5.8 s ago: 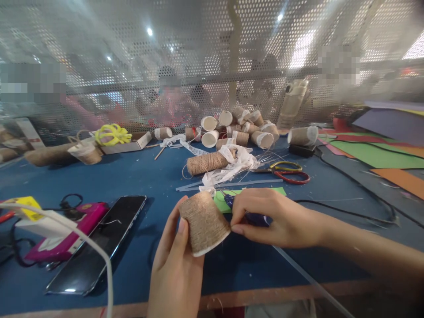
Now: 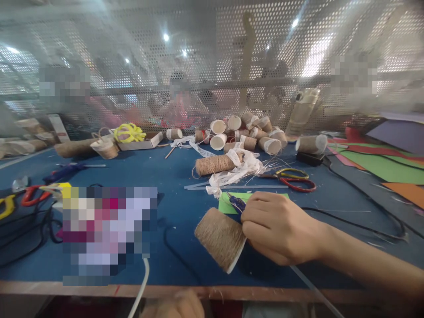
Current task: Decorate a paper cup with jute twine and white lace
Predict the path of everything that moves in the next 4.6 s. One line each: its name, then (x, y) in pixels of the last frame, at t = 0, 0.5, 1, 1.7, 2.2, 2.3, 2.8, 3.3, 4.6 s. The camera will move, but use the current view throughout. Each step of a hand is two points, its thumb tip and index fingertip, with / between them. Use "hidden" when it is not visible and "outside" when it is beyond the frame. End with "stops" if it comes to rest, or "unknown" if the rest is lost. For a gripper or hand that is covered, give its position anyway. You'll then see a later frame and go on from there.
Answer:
twine-wrapped paper cup: (221, 239) (220, 238) (223, 233) (223, 213) (222, 209) (223, 209) (224, 204) stops
right hand: (247, 229)/(258, 243) (248, 227)/(257, 241) (247, 223)/(256, 237) (249, 209)/(257, 226) (247, 207)/(254, 222) (247, 207)/(253, 221) (247, 203)/(253, 219) (250, 203)/(256, 220) (247, 204)/(252, 218)

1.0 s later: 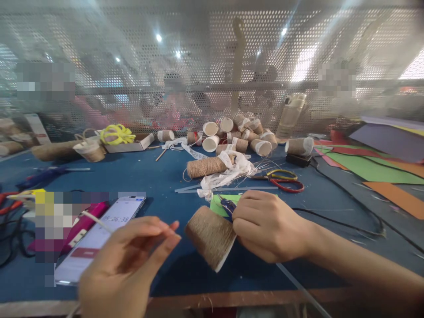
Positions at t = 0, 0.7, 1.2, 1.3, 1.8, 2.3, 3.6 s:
twine-wrapped paper cup: (212, 238) (213, 217) (212, 213) (213, 213) (214, 207) stops
left hand: (167, 233)/(153, 234) (194, 227)/(185, 221) (191, 228)/(191, 219) (190, 227)/(188, 218) (191, 229)/(189, 242) (195, 232)/(195, 255) (200, 228)/(191, 242)
right hand: (237, 227)/(246, 240) (238, 213)/(246, 229) (237, 211)/(244, 225) (237, 210)/(243, 224) (237, 206)/(243, 222) (239, 206)/(246, 223) (237, 207)/(242, 221)

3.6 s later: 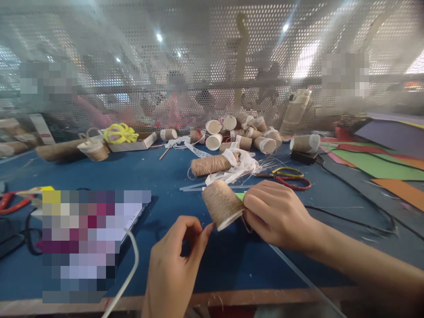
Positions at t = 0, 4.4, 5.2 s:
twine-wrapped paper cup: (223, 204) hidden (220, 216)
blue hot glue gun: hidden (248, 213) (277, 179)
right hand: (246, 204)/(251, 219) (269, 215)/(257, 210) (259, 190)/(270, 189)

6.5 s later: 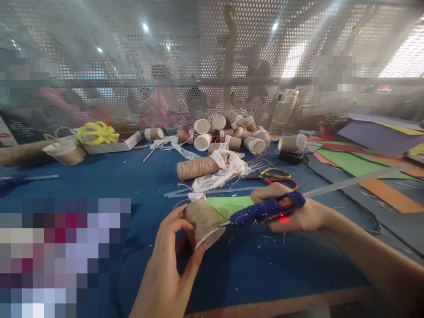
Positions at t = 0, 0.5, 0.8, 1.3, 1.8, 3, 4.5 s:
twine-wrapped paper cup: (205, 224) (204, 224) (204, 224) (203, 225) (189, 217) (198, 223) (201, 223)
blue hot glue gun: (266, 209) (266, 208) (266, 208) (262, 211) (241, 213) stops
left hand: (199, 239)/(192, 230) (197, 240)/(193, 228) (197, 238)/(197, 224) (198, 238)/(194, 223) (186, 235)/(171, 221) (195, 242)/(183, 228) (198, 238)/(187, 225)
right hand: (270, 227)/(274, 217) (270, 226)/(276, 216) (270, 225)/(276, 216) (270, 226)/(274, 215) (256, 218)/(246, 205) (222, 219)/(228, 222) (225, 223)/(228, 224)

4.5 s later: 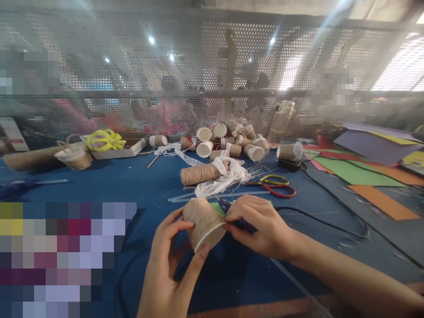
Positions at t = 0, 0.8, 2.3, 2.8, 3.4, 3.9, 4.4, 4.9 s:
twine-wrapped paper cup: (205, 225) (213, 236) (210, 239) (211, 243) (217, 241) (221, 239) (244, 253) outside
right hand: (226, 225)/(229, 227) (234, 219)/(238, 223) (227, 221)/(231, 226) (227, 224)/(231, 228) (232, 227)/(237, 232) (235, 223)/(240, 230) (254, 210)/(253, 220) (268, 220)/(242, 211)

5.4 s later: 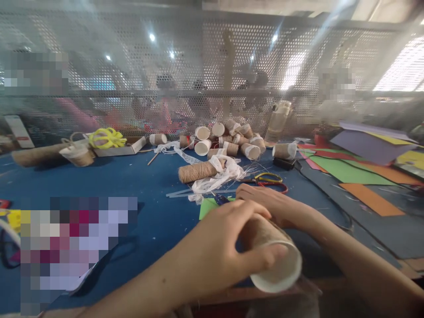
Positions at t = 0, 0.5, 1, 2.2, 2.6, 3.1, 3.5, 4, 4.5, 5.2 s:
twine-wrapped paper cup: (270, 254) (203, 205) (204, 205) (202, 204) (201, 202) (201, 202) (200, 200) (200, 201) (191, 187) (202, 202)
blue hot glue gun: (229, 206) (266, 175) (270, 206) (268, 213) (267, 212) (268, 213) (268, 208) (267, 211) (244, 211) (235, 210)
left hand: (285, 254)/(273, 222) (207, 211)/(201, 187) (204, 222)/(202, 198) (203, 218)/(204, 197) (203, 217)/(202, 196) (204, 218)/(204, 197) (203, 217)/(202, 196) (204, 217)/(204, 194) (193, 198)/(184, 175) (202, 215)/(195, 182)
right hand: (251, 214)/(241, 210) (251, 185)/(259, 185) (254, 214)/(269, 213) (257, 217)/(272, 213) (256, 215)/(272, 211) (255, 216)/(271, 213) (257, 212)/(272, 209) (255, 216)/(271, 212) (252, 212)/(246, 210) (223, 201)/(211, 198)

